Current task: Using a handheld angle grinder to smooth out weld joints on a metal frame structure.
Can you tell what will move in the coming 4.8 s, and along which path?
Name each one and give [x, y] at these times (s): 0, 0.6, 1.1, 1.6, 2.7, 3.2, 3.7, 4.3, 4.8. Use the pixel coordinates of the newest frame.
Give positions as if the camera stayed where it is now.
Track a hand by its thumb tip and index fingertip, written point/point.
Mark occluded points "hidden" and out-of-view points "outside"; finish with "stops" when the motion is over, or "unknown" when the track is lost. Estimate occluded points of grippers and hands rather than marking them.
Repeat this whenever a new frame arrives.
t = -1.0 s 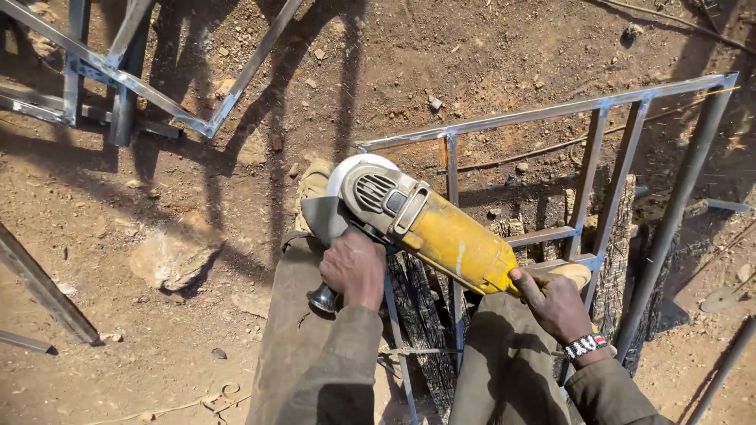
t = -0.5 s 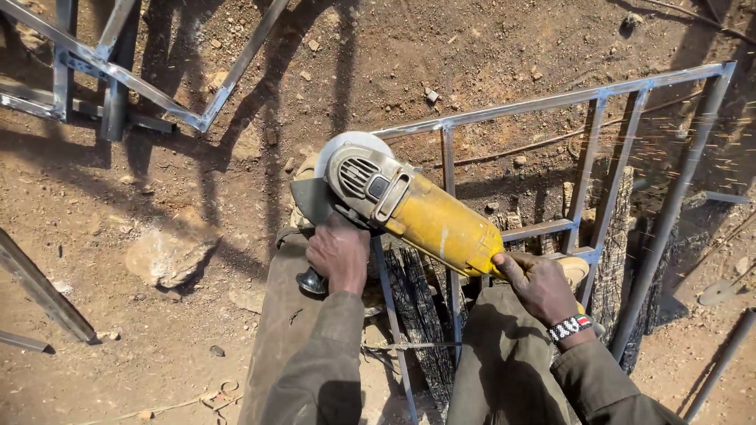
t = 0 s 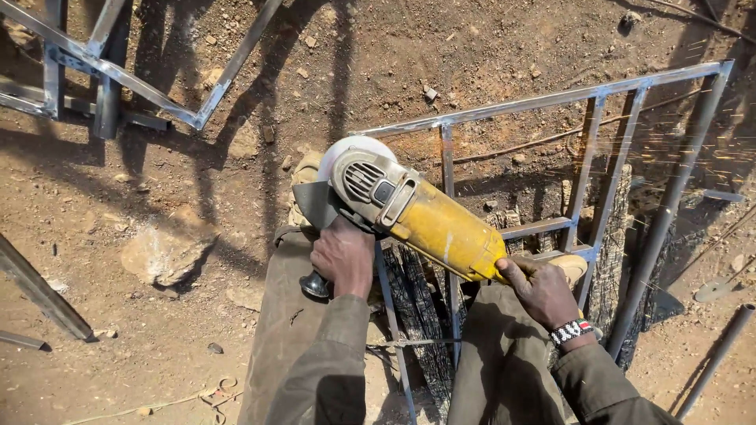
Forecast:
yellow angle grinder: [418, 216] [413, 217] [420, 227] [425, 228] [479, 274] [330, 64] [345, 142] [421, 221] [436, 240]
left hand: [343, 227]/[348, 242] [345, 238]/[343, 245] [356, 256]/[355, 263] [366, 241]/[360, 258] [390, 304]/[393, 310] [280, 126]/[290, 153] [305, 194]/[317, 211] [339, 238]/[340, 244] [366, 255]/[363, 262]
right hand: [502, 261]/[498, 266] [494, 265]/[490, 281] [502, 264]/[502, 280] [504, 259]/[505, 277] [627, 301]/[665, 378] outside/[480, 11] [342, 50]/[449, 124] [490, 283]/[489, 312] [510, 287]/[516, 316]

